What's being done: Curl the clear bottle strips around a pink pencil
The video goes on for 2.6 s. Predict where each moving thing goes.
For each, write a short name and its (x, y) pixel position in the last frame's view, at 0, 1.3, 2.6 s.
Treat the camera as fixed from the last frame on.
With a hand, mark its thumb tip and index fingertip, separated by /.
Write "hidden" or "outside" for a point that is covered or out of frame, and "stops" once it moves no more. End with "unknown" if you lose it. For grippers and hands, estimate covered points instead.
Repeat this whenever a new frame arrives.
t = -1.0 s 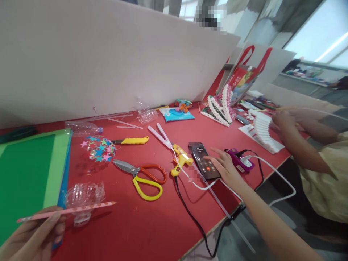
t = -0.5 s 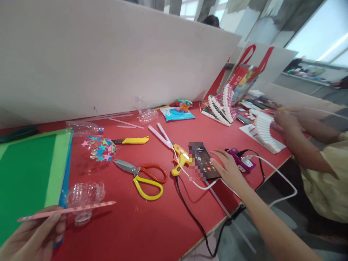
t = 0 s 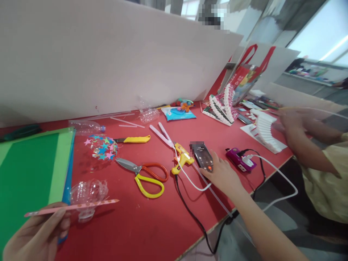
black smartphone: (204, 159) (193, 211) (204, 221)
right hand: (202, 168)/(209, 154) (192, 213)/(196, 188) (207, 194)/(190, 200)

